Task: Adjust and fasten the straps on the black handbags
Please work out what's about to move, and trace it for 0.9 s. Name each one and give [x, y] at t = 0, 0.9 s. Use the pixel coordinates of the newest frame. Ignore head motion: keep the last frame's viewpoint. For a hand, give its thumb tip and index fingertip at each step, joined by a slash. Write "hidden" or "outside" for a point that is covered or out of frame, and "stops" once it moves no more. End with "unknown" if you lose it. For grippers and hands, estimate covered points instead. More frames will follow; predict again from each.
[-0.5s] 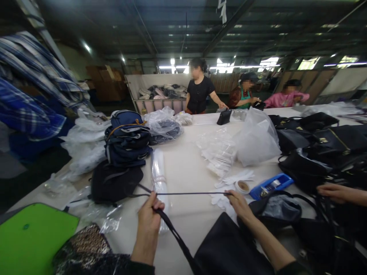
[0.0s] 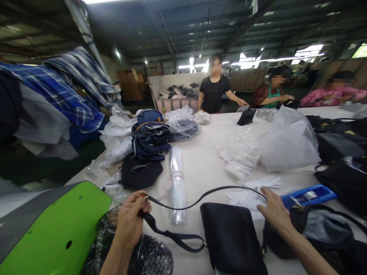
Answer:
black handbag with buckled strap: [231, 238] outside
left hand: [147, 194]/[144, 194] [217, 254]/[221, 259]
right hand: [255, 199]/[254, 189] [300, 226]/[269, 206]

